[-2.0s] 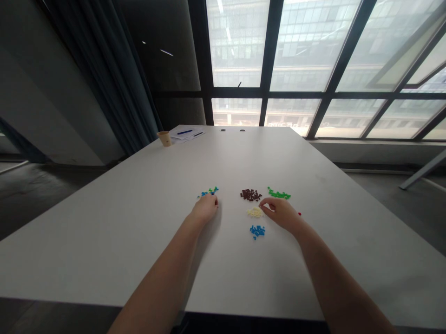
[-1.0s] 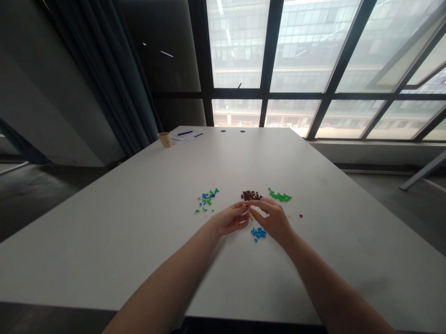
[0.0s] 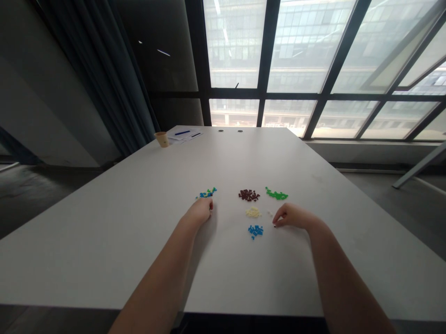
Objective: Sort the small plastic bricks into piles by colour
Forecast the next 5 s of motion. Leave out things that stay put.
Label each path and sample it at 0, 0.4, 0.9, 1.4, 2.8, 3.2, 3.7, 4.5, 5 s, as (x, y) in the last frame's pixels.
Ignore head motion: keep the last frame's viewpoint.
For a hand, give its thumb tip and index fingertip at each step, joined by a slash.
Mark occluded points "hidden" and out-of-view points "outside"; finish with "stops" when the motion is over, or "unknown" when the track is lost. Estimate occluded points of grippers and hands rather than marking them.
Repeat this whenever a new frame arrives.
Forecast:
tiny white brick: hidden hidden (245, 201) (248, 202) (261, 212) hidden hidden hidden hidden
left hand: (208, 216)/(213, 212) (209, 215)/(213, 215) (245, 203)/(240, 200) (247, 204)/(246, 202) (231, 202)/(231, 200) (218, 204)/(218, 203) (211, 213)/(215, 213) (209, 202)/(211, 203) (208, 202)/(212, 203)
right hand: (276, 224)/(274, 224) (273, 200)/(274, 203) (258, 201)/(254, 202) (255, 205)/(249, 202) (262, 210)/(260, 212) (263, 209)/(260, 210) (265, 204)/(263, 207) stops

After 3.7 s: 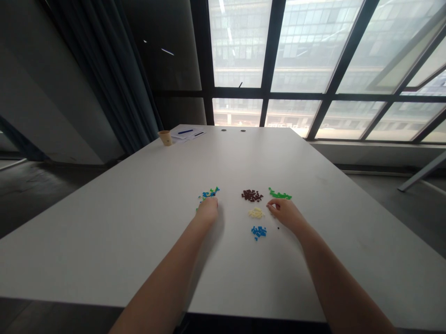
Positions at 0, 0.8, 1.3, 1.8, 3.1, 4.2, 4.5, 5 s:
long green brick: hidden hidden hidden (226, 197) (254, 202) (289, 196) (288, 196) hidden
left hand: (214, 212)/(217, 213) (212, 201)/(214, 202) (212, 201)/(215, 203) (223, 201)/(226, 197) (249, 202)/(248, 199) (212, 210)/(214, 210) (212, 204)/(215, 202) (244, 201)/(242, 197)
right hand: (269, 205)/(267, 208) (268, 205)/(266, 208) (268, 205)/(266, 208) (268, 205)/(266, 209) (257, 204)/(255, 201) (291, 196)/(292, 197) (294, 188)/(293, 190) (268, 197)/(265, 199)

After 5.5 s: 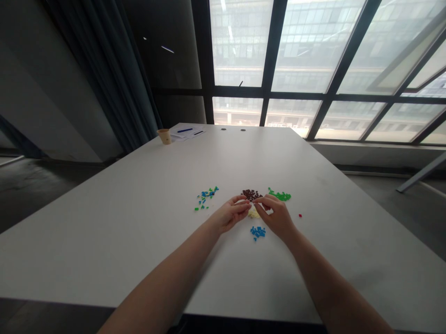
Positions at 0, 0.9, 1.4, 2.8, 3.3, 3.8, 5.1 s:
tiny pale brick: (252, 203) (252, 207) (266, 213) hidden hidden hidden hidden
small white brick: hidden hidden hidden (246, 204) (249, 207) (250, 205) (274, 217)
left hand: (250, 205)/(246, 198) (254, 211)/(250, 194) (215, 213)/(215, 206) (248, 206)/(240, 203) (251, 208)/(246, 202) (251, 209)/(247, 205) (212, 201)/(215, 202)
right hand: (257, 204)/(253, 205) (254, 211)/(250, 210) (269, 213)/(266, 211) (251, 209)/(247, 204) (251, 208)/(248, 206) (253, 207)/(250, 203) (278, 202)/(276, 202)

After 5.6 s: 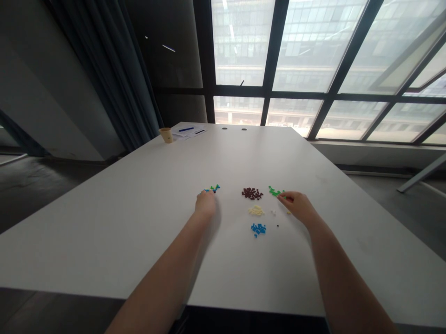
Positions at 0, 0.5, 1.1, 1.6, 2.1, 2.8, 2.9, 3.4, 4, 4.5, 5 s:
small blue brick: hidden hidden hidden (222, 193) (250, 197) (252, 200) (252, 200) (267, 226) stops
tiny green brick: hidden hidden hidden hidden hidden hidden hidden hidden hidden (239, 199) (250, 200)
left hand: (212, 199)/(213, 198) (213, 200)/(213, 199) (211, 200)/(212, 198) (219, 196)/(224, 193) (249, 199)/(245, 193) (250, 200)/(249, 199) (249, 201)/(249, 198) (213, 206)/(215, 201) (214, 203)/(217, 203) (239, 202)/(237, 197) (250, 200)/(247, 195)
right hand: (279, 197)/(278, 199) (277, 197)/(277, 200) (277, 198)/(276, 200) (276, 199)/(275, 200) (254, 203)/(251, 198) (257, 201)/(253, 200) (257, 203)/(254, 202) (271, 226)/(269, 226) (270, 219)/(267, 221) (265, 209)/(263, 211) (260, 202)/(254, 199)

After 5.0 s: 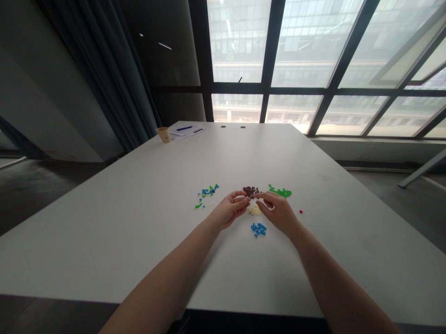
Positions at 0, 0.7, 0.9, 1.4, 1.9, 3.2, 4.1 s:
tiny green brick: (249, 199) (251, 202) (252, 201) (262, 194) (293, 196) (290, 192) hidden
small green brick: (197, 206) (197, 206) (197, 206) (197, 206) hidden hidden (249, 200)
right hand: (259, 201)/(253, 198) (256, 204)/(251, 203) (256, 204)/(251, 202) (268, 195)/(264, 195) (295, 197)/(295, 198) (292, 194)/(290, 193) (250, 204)/(247, 206)

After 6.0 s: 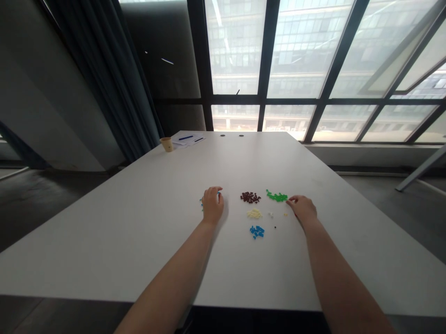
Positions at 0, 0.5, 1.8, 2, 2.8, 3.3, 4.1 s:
left hand: (220, 195)/(222, 190) (207, 207)/(212, 200) (247, 216)/(246, 217) (245, 215)/(242, 216) (236, 202)/(239, 205) (231, 199)/(234, 198) (211, 208)/(213, 207)
right hand: (288, 201)/(289, 201) (293, 204)/(289, 202) (277, 204)/(270, 200) (257, 209)/(250, 207) (249, 209)/(248, 211) (250, 214)/(247, 215) (260, 210)/(255, 211)

